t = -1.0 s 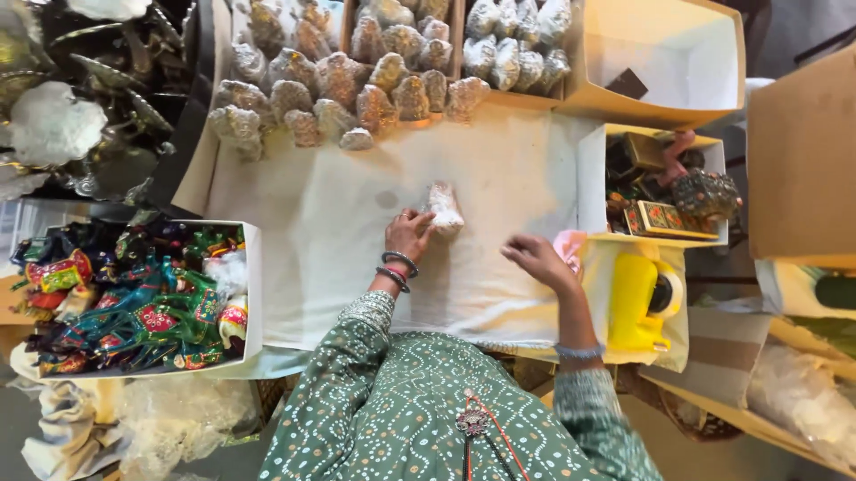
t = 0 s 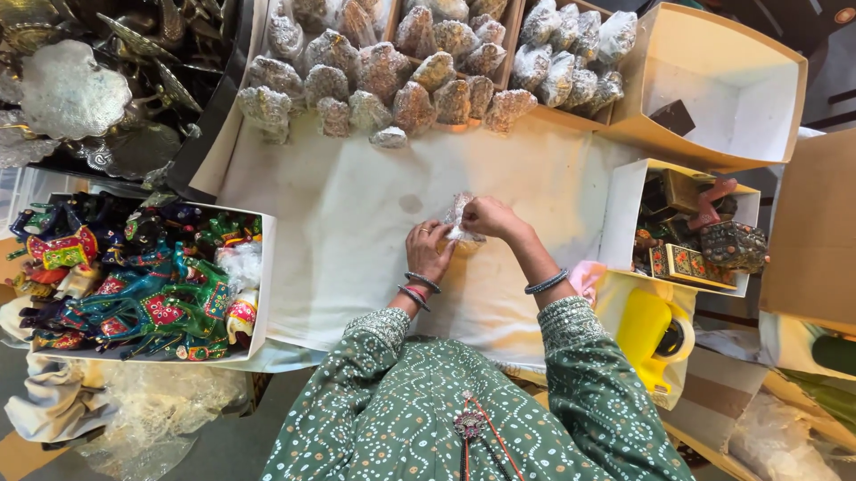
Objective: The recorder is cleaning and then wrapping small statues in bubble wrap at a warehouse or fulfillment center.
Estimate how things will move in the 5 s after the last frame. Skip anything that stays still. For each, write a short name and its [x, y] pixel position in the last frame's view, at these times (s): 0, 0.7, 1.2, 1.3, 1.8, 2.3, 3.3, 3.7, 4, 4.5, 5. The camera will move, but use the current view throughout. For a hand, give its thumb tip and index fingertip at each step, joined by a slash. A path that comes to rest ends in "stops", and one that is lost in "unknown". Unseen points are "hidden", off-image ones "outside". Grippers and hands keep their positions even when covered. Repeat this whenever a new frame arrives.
bubble-wrapped statue: [461, 220] [462, 220] [466, 220] [467, 222] [459, 220] [449, 230] [455, 254] [487, 219] [477, 173] [443, 134] [435, 139]
left hand: [455, 243]/[449, 225] [454, 240]/[452, 232] [452, 242]/[453, 233] [453, 243]/[453, 233] [444, 234]/[433, 223] [425, 220]/[448, 224] [427, 229]/[451, 243] [399, 239]/[411, 258] [396, 244]/[409, 261] [399, 250]/[409, 268] [399, 252]/[409, 270]
right hand: [464, 226]/[466, 222] [471, 223]/[476, 213] [475, 224]/[490, 222] [486, 219]/[492, 223] [480, 236]/[475, 235] [438, 268]/[437, 253] [467, 255]/[466, 246] [494, 218]/[495, 211] [490, 174]/[490, 166] [457, 136]/[460, 124] [450, 143]/[451, 129]

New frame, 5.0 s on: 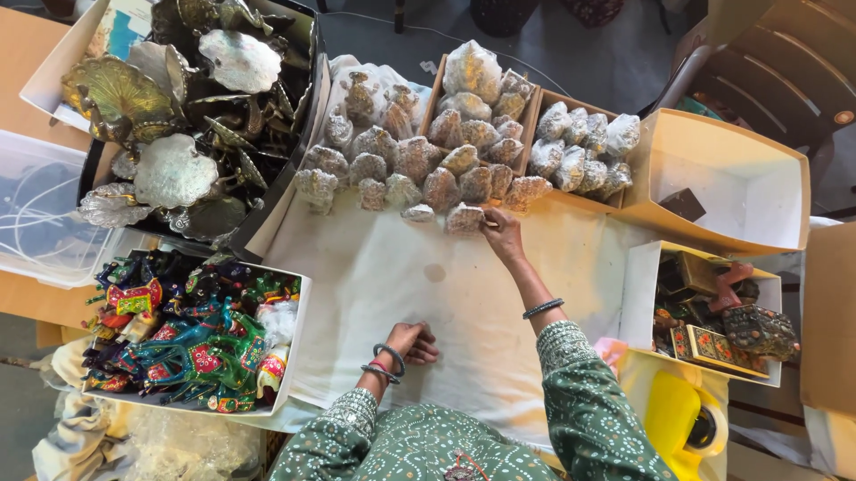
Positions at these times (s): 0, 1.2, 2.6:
left hand: [423, 320]/[432, 340] [428, 319]/[433, 329] [427, 214]/[426, 196]
right hand: [477, 223]/[480, 211] [501, 296]/[508, 287] [502, 307]/[507, 301]

